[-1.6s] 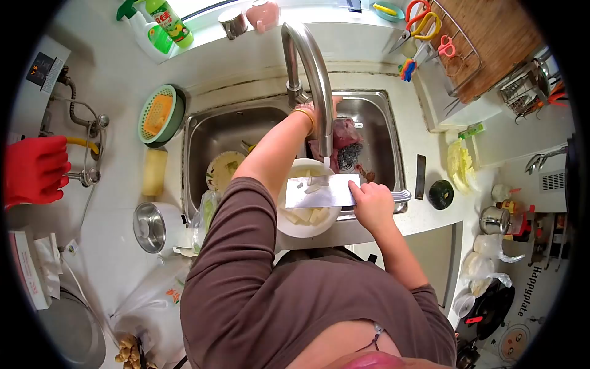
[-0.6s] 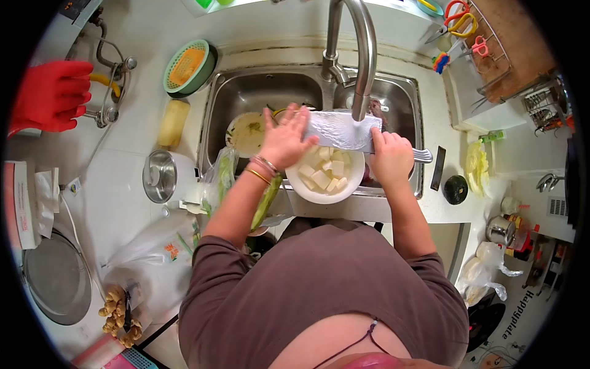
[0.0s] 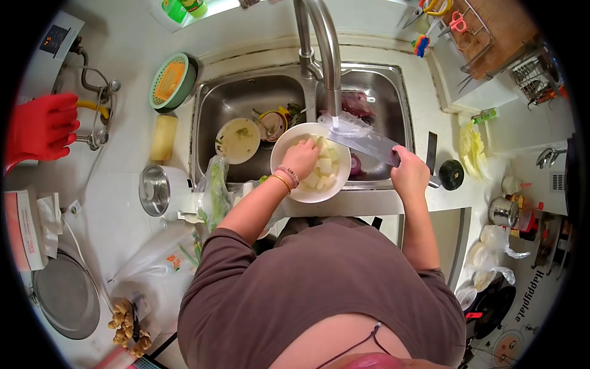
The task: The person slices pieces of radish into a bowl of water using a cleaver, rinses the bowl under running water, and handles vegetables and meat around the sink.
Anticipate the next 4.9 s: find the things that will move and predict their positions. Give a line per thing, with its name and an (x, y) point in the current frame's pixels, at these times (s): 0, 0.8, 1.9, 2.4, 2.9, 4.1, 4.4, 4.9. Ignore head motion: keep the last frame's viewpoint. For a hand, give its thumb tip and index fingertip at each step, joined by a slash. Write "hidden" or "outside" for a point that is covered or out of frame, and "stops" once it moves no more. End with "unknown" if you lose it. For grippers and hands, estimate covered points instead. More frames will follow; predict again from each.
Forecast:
steel cleaver: (369, 144) (373, 146) (378, 142) (358, 160) (366, 145) (364, 152) (368, 153) (371, 156)
white radish piece: (315, 143) (330, 128) (347, 129) (353, 132) hidden hidden hidden hidden
left hand: (312, 157)/(314, 152) (323, 120)/(335, 118) (350, 132)/(351, 125) (342, 130)/(347, 129) (340, 134)/(345, 128) (287, 192)/(283, 181) (324, 154)/(320, 142) (313, 141)/(317, 136)
right hand: (399, 164)/(396, 150) (395, 173)/(395, 166) (397, 171)/(398, 163) (395, 173)/(393, 156) (398, 159)/(397, 146) (393, 160)/(392, 152) (396, 163)/(396, 157) (398, 167)/(398, 162)

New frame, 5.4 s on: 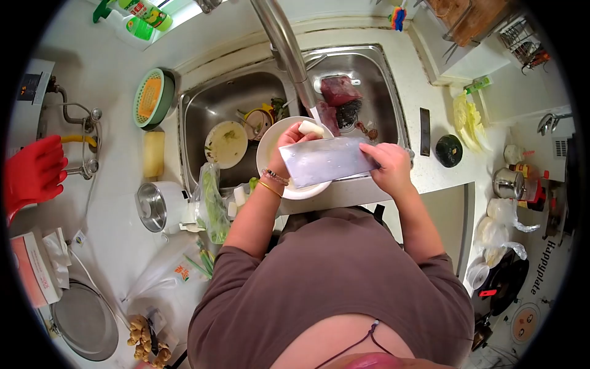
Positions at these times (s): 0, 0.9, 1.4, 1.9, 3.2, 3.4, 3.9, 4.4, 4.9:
steel cleaver: (330, 161) (317, 155) (329, 121) (314, 122) (286, 161) (288, 157) (300, 146) (299, 121) (303, 127)
white radish piece: (311, 129) (316, 126) (300, 136) (282, 147) (305, 131) (305, 130) (304, 127) (240, 174) hidden
left hand: (312, 135)/(314, 126) (301, 133)/(312, 127) (302, 140)/(302, 140) (283, 151)/(280, 144) (308, 147)/(297, 137) (309, 148)/(300, 137) (300, 146)/(297, 136) (239, 177)/(235, 176) (247, 211)/(243, 209)
right hand: (373, 162)/(363, 147) (363, 155)/(352, 139) (367, 129)/(361, 119) (354, 136)/(349, 126) (330, 163)/(320, 147) (331, 162)/(321, 146) (340, 154)/(334, 140) (341, 127)/(335, 118) (346, 135)/(336, 122)

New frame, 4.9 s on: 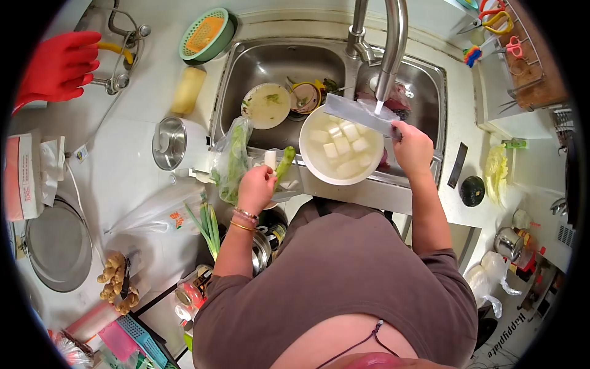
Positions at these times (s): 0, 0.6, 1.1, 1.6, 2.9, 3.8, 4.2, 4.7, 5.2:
steel cleaver: (361, 115) (381, 121) (411, 121) hidden (335, 158) (334, 164) (329, 171) (336, 171) (332, 174)
left hand: (274, 178)/(270, 174) (345, 153)/(342, 143) (340, 131)/(344, 129) (339, 133)/(344, 124) (328, 131)/(342, 128) (335, 138)/(335, 123) (334, 132)/(345, 127) (338, 133)/(345, 131) (339, 141)/(354, 139)
right hand: (398, 139)/(394, 124) (415, 149)/(412, 135) (431, 152)/(429, 145) (433, 102)/(431, 103) (381, 163)/(375, 142) (380, 169)/(372, 146) (377, 173)/(369, 148) (383, 176)/(376, 150) (381, 177)/(372, 152)

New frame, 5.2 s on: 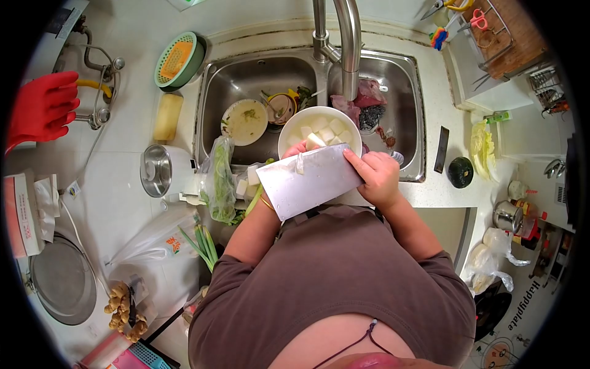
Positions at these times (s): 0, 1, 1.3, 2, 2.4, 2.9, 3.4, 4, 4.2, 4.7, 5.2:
steel cleaver: (311, 180) (319, 176) (340, 134) (335, 130) (350, 127) (358, 137) (356, 145) (319, 176) (317, 174) (322, 172) (358, 133)
white radish piece: (315, 141) (314, 147) (310, 163) hidden hidden hidden hidden hidden hidden hidden hidden
white radish piece: hidden hidden hidden hidden hidden (324, 167) (320, 148) (325, 139) (326, 137) (328, 137) (326, 143)
left hand: (312, 147)/(327, 142) (301, 152)/(319, 145) (301, 167)/(310, 167) (270, 196)/(266, 186) (315, 177)/(310, 164) (326, 173)/(327, 162) (322, 158)/(323, 147) (323, 141)/(325, 135) (326, 142)/(329, 134) (314, 135)/(333, 135) (325, 149)/(330, 138)
right hand: (360, 175)/(346, 151) (365, 166)/(353, 148) (376, 146)/(367, 130) (371, 142)/(366, 129) (384, 146)/(380, 134) (389, 152)/(389, 144) (385, 157)/(383, 145) (369, 174)/(357, 152) (368, 173)/(357, 151) (371, 170)/(361, 148) (389, 149)/(386, 135)

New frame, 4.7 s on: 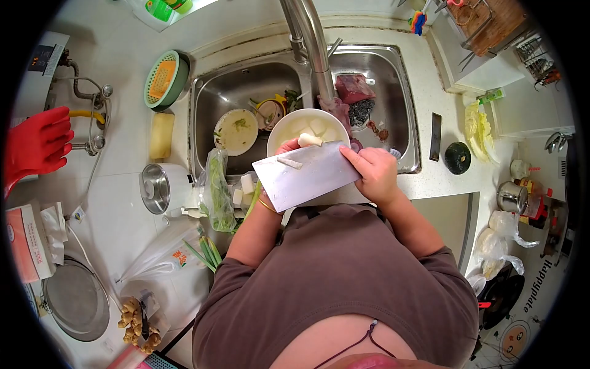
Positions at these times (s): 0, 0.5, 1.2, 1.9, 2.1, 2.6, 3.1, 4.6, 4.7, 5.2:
steel cleaver: (307, 175) (342, 132) (305, 185) (303, 186) (305, 182) (342, 128) (346, 130) (302, 183) (299, 182) (360, 143)
white radish piece: (310, 140) (307, 147) (308, 141) (312, 140) (312, 142) (291, 150) (262, 200) hidden hidden hidden
white radish piece: hidden hidden hidden hidden hidden hidden hidden (299, 144) (300, 143) (295, 160)
left hand: (296, 140)/(314, 137) (307, 153)/(311, 141) (299, 140)/(304, 136) (301, 140)/(305, 137) (298, 141)/(303, 136) (279, 153)/(284, 140) (259, 205)/(264, 193) (292, 149)/(293, 134) (294, 147)/(293, 134) (303, 149)/(306, 148)
right hand: (357, 169)/(343, 147) (376, 144)/(371, 130) (356, 170)/(340, 151) (354, 171)/(338, 152) (356, 168)/(341, 148) (381, 139)/(373, 124) (378, 140)/(374, 129) (353, 174)/(338, 155) (350, 174)/(335, 154) (396, 158)/(387, 138)

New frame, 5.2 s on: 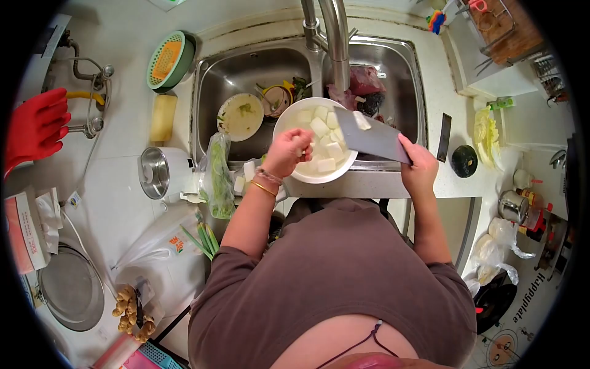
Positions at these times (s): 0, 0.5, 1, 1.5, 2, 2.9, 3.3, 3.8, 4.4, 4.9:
steel cleaver: (372, 137) (374, 138) (371, 134) (370, 133) (370, 137) (358, 145) (361, 143) (365, 141) (366, 144) (331, 164)
white radish piece: (302, 150) (313, 146) (305, 148) (305, 152) (290, 151) (307, 157) (309, 160) (303, 162) (305, 156) hidden
white radish piece: hidden (333, 148) (321, 140) (328, 143) (300, 137) (298, 142) (303, 145) (309, 146) (312, 140) (332, 136)
left hand: (312, 140)/(315, 139) (331, 155)/(328, 147) (326, 146)/(328, 131) (325, 149)/(324, 137) (294, 138)/(299, 127) (284, 129)/(308, 127) (284, 126)/(317, 124) (310, 144)/(318, 134) (297, 125)/(320, 127) (309, 135)/(324, 132)
right hand: (406, 157)/(399, 135) (407, 157)/(402, 139) (398, 150)/(396, 137) (396, 151)/(395, 139) (393, 151)/(392, 142) (390, 158)/(387, 147) (391, 155)/(390, 145) (394, 154)/(393, 144) (394, 157)/(394, 147) (377, 168)/(368, 148)

